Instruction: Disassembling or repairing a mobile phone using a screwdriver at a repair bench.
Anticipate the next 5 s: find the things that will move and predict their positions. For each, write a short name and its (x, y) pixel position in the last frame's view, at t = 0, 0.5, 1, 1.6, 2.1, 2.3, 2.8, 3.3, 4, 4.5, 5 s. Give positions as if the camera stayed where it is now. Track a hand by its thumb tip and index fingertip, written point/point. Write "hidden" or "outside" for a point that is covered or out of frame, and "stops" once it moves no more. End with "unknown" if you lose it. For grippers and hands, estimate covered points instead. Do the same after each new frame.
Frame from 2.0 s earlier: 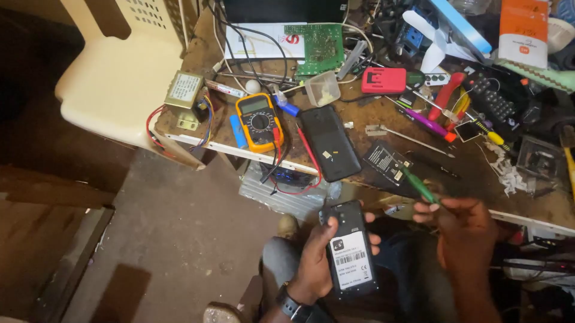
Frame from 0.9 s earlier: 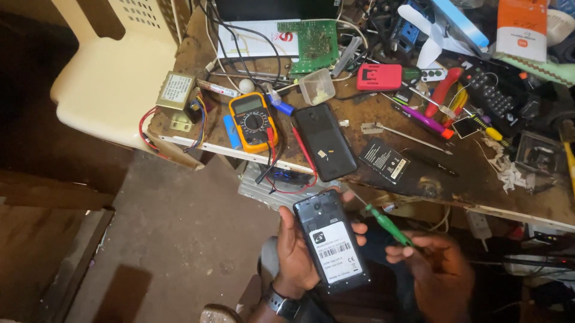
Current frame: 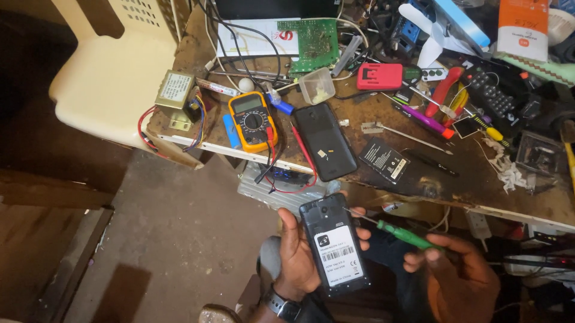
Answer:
black smartphone with white barcode label: (335, 245) (336, 245) (339, 245) (340, 246) (341, 245) (341, 247) (339, 247) (343, 250) (347, 256) stops
green-handled screwdriver: (396, 232) (385, 249) (373, 242) (375, 242) (377, 240) (386, 238) (444, 190) (449, 126) hidden hidden outside
left hand: (280, 212)/(346, 199) (294, 209)/(347, 196) (300, 210)/(345, 192) (305, 212)/(349, 195) (306, 213)/(350, 195) (301, 213)/(352, 197) (299, 213)/(352, 203) (306, 215)/(356, 204) (311, 218)/(359, 210) (311, 219)/(363, 219) (314, 221)/(360, 212)
right hand: (429, 251)/(432, 238) (418, 262)/(420, 249) (401, 258)/(404, 246) (408, 259)/(408, 246) (409, 257)/(409, 242) (421, 258)/(421, 242) (445, 202)/(449, 183) (443, 137)/(448, 106) (534, 109)/(539, 100) outside (549, 107)/(554, 108)

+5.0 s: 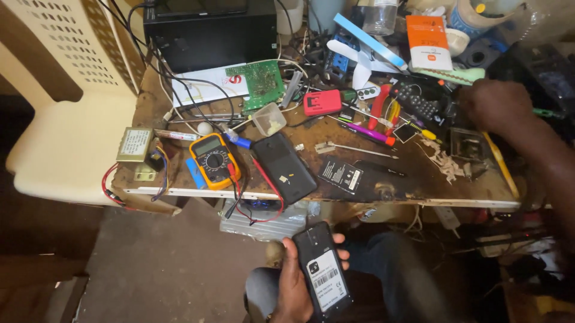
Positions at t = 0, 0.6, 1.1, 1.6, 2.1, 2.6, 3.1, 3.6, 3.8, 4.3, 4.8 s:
green-handled screwdriver: (541, 112) hidden hidden hidden hidden (360, 161) (324, 183) (315, 183) (314, 183) (316, 181) (341, 218)
left hand: (285, 242)/(327, 224) (286, 242)/(328, 226) (286, 242)/(329, 225) (288, 243)/(334, 232) (288, 239)/(331, 226) (266, 241)/(313, 217) (269, 239)/(327, 228) (272, 238)/(323, 224) (272, 239)/(319, 219) (273, 238)/(320, 222) (275, 237)/(314, 215)
right hand: (464, 104)/(469, 105) (464, 84)/(470, 95) (439, 155)/(433, 160) (529, 76)/(540, 61) unknown

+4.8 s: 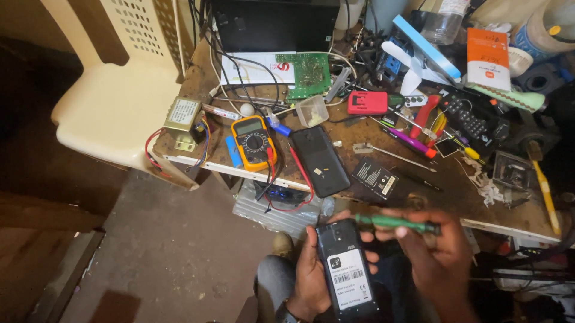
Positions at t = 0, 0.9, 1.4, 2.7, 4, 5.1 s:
green-handled screwdriver: (383, 221) (384, 240) (386, 242) (379, 247) (386, 258) (395, 263)
left hand: (308, 229)/(349, 214) (314, 228)/(355, 215) (316, 229)/(357, 216) (318, 229)/(357, 216) (331, 241)/(360, 220) (334, 242)/(365, 225)
right hand: (399, 229)/(410, 219) (399, 252)/(409, 247) (400, 254)/(413, 250) (400, 267)/(406, 264) (414, 284)/(408, 282) (399, 270)/(407, 262)

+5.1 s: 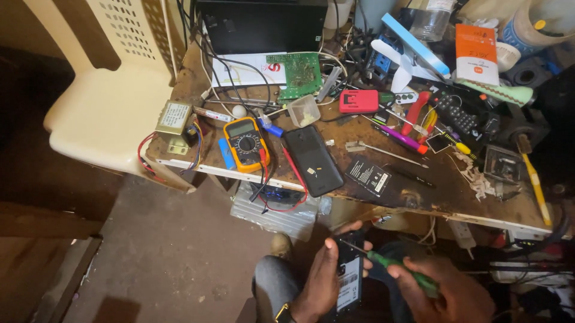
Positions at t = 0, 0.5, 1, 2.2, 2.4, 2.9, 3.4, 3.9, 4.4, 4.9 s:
green-handled screwdriver: (389, 263) (388, 258) (386, 258) (379, 252) (390, 245) (361, 195) (353, 191) (386, 230) (399, 243) (398, 244)
left hand: (328, 243)/(359, 225) (326, 241)/(356, 225) (325, 240)/(355, 224) (315, 232)/(349, 218) (309, 229)/(348, 214) (305, 228)/(345, 217) (305, 228)/(343, 217) (299, 228)/(339, 213) (304, 229)/(342, 214) (303, 229)/(343, 214)
right hand: (393, 269)/(401, 261) (388, 264)/(399, 253) (384, 266)/(401, 256) (375, 265)/(387, 247) (396, 255)/(410, 241) (374, 207)/(374, 199) (366, 203)/(364, 194) (395, 240)/(403, 231) (406, 255)/(418, 244) (407, 255)/(417, 244)

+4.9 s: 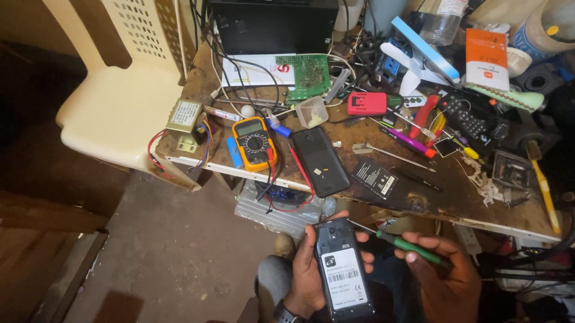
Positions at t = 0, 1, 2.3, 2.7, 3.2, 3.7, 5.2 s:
green-handled screwdriver: (402, 244) (407, 247) (405, 252) (397, 259) (399, 261) (403, 260) (402, 256)
left hand: (308, 227)/(347, 214) (311, 230)/(348, 215) (320, 234)/(350, 215) (341, 244)/(364, 241) (345, 234)/(362, 242) (336, 237)/(362, 241) (350, 245)/(361, 240)
right hand: (410, 255)/(421, 244) (414, 255)/(428, 248) (414, 262)/(427, 254) (407, 268)/(418, 257) (407, 271)/(418, 259) (414, 269)/(423, 260) (413, 277)/(422, 262)

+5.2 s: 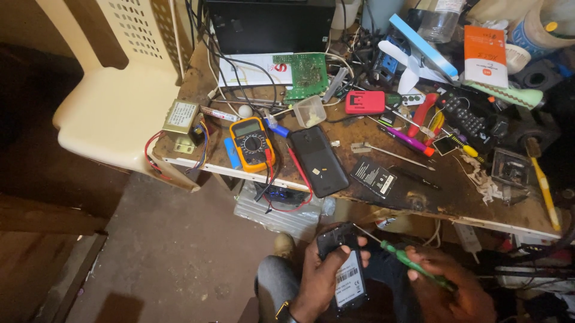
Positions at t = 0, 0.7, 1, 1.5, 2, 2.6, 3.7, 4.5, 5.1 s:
right hand: (413, 278)/(422, 263) (429, 266)/(440, 260) (433, 260)/(441, 258) (432, 255)/(435, 253) (432, 259)/(440, 259) (430, 264)/(440, 262) (426, 272)/(436, 265) stops

